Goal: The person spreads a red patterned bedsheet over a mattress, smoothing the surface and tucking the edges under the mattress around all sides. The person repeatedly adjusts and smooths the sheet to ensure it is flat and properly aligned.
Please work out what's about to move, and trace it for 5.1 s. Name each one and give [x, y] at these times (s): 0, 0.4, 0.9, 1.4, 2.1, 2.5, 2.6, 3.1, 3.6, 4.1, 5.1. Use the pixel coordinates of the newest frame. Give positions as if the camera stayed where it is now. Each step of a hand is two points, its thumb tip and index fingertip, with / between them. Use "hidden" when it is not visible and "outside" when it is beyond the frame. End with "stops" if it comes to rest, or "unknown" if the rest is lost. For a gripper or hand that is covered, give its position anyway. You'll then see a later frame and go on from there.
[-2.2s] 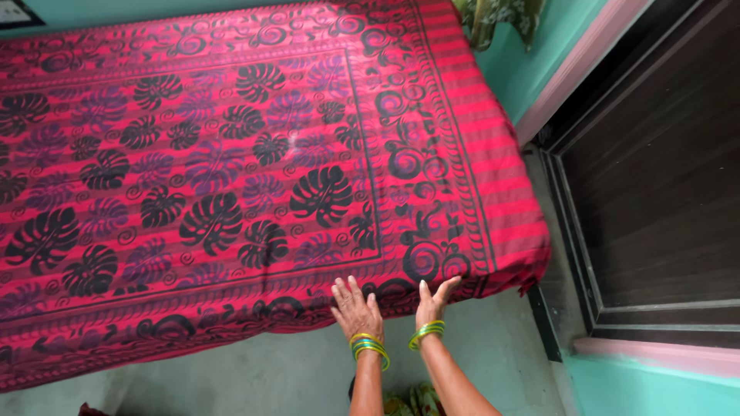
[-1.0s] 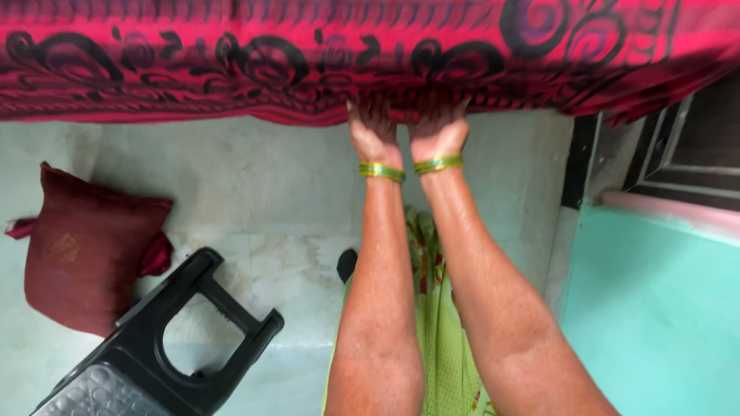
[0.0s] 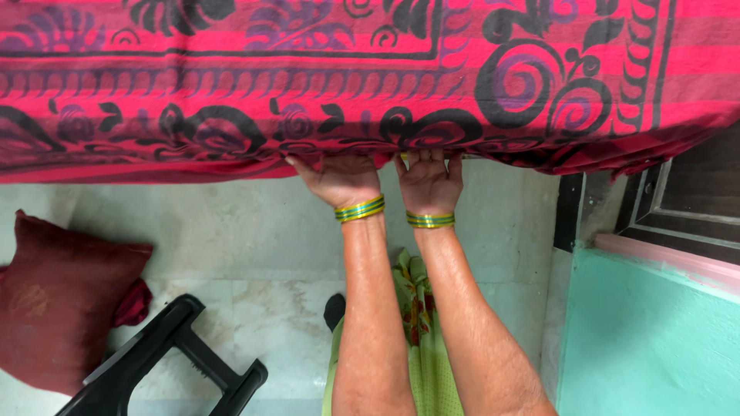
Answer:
red patterned bedsheet: [358, 81] [370, 73] [415, 72] [400, 55] [417, 86] [424, 79] [424, 79] [443, 71] [402, 78] [343, 91] [285, 152]
left hand: [285, 156]/[313, 112] [294, 163]/[322, 126] [344, 136]/[379, 93] [375, 134]/[419, 112] [375, 134]/[422, 105] [377, 139]/[416, 102] [385, 138]/[419, 94] [384, 135]/[420, 93] [386, 136]/[423, 91] [371, 156]/[398, 143] [253, 213]/[278, 182]
right hand: [460, 150]/[435, 132] [480, 112]/[452, 86] [491, 108]/[466, 85] [550, 148]/[532, 120] [572, 94]/[550, 60] [571, 83]/[546, 50] [567, 92]/[543, 59] [639, 150]/[626, 103] [573, 134]/[555, 97] [519, 136]/[484, 110] [399, 182]/[383, 175]

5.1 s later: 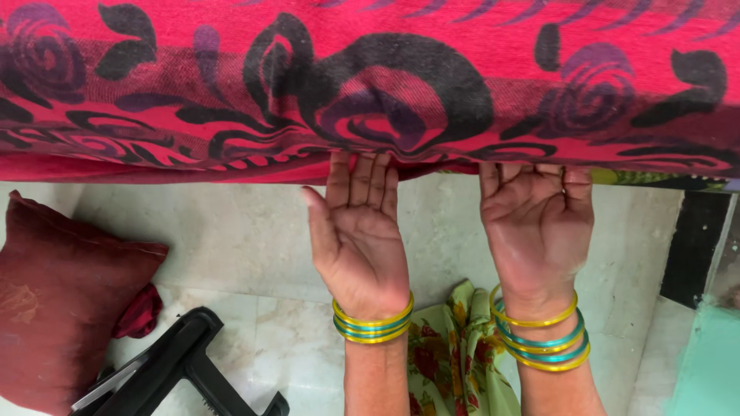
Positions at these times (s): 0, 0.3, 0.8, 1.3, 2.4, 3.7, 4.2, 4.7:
red patterned bedsheet: [370, 81] [339, 90] [353, 97] [367, 114] [348, 183] [269, 187] [295, 157] [326, 139]
left hand: [298, 196]/[345, 145] [263, 185]/[306, 139] [265, 166]/[296, 105] [276, 183]/[309, 131] [195, 250]/[212, 203] [151, 251]/[174, 200] [101, 253]/[154, 164] [126, 220]/[149, 152]
right hand: [582, 156]/[564, 138] [569, 177]/[544, 168] [550, 190]/[529, 159] [570, 133]/[523, 84] [345, 235]/[329, 188] [319, 244]/[311, 210] [363, 174]/[333, 150] [367, 132]/[333, 113]

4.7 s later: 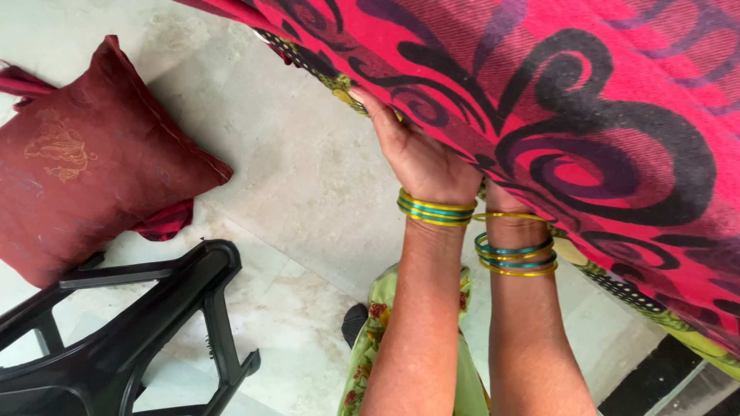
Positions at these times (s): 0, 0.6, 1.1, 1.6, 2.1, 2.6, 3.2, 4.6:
red patterned bedsheet: [567, 116] [560, 96] outside outside outside outside outside outside
left hand: [353, 96]/[406, 38] [386, 112]/[348, 75] [243, 5]/outside outside outside outside [293, 23]/outside outside
right hand: [564, 126]/[542, 90] [526, 204]/[500, 165] [397, 210]/[339, 161] [297, 70]/[212, 5] [300, 23]/outside outside [252, 2]/outside outside

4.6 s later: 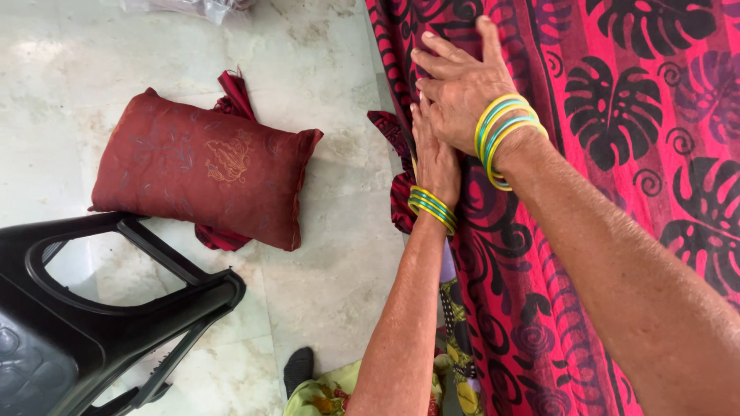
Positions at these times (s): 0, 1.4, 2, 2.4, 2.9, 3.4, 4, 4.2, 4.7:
red patterned bedsheet: [590, 173] [643, 71] [617, 33] outside outside [627, 4] [567, 71] [559, 70] [557, 77]
left hand: [447, 123]/[428, 93] [462, 105]/[426, 82] [479, 103]/[446, 74] [448, 83]/[448, 67] [440, 76]/[448, 68] [425, 67]/[431, 57] [425, 44]/[430, 39] [425, 46]/[433, 46] [424, 50]/[434, 50]
right hand: [426, 101]/[427, 86] [444, 94]/[434, 56] [457, 102]/[442, 54] [467, 82]/[454, 40] [471, 79]/[455, 32] [459, 63]/[445, 24] [440, 177]/[444, 162] [445, 164]/[454, 148] [449, 153]/[458, 135]

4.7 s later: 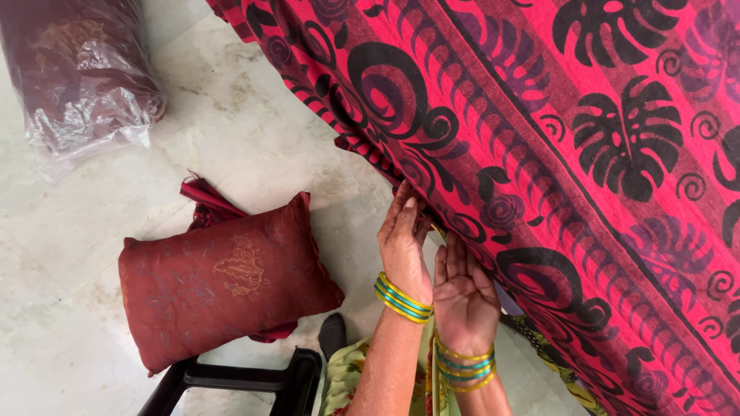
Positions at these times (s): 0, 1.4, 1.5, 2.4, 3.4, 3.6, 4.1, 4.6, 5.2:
red patterned bedsheet: [543, 168] [542, 108] [549, 103] [623, 43] outside outside outside outside outside
left hand: [409, 203]/[411, 181] [418, 136]/[374, 92] [424, 118]/[373, 72] [410, 12]/outside outside outside outside outside outside
right hand: [475, 269]/[469, 236] [486, 225]/[466, 200] [471, 181]/[455, 126] [444, 57]/outside outside outside outside outside outside

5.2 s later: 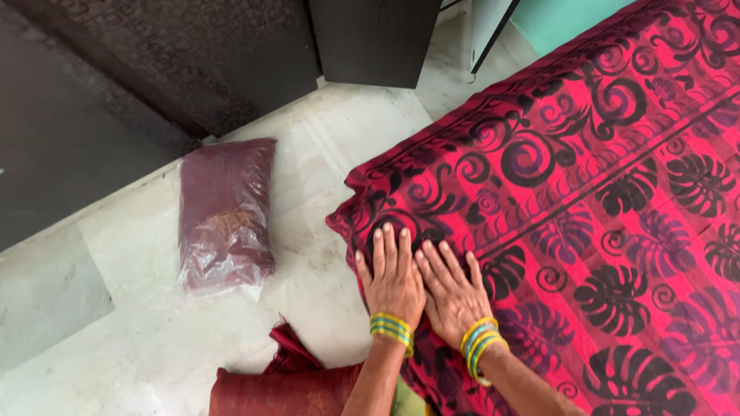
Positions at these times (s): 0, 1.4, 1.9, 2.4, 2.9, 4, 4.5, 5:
red patterned bedsheet: [578, 231] hidden [640, 239] [621, 322] [566, 300] [535, 295] [522, 295] [523, 301]

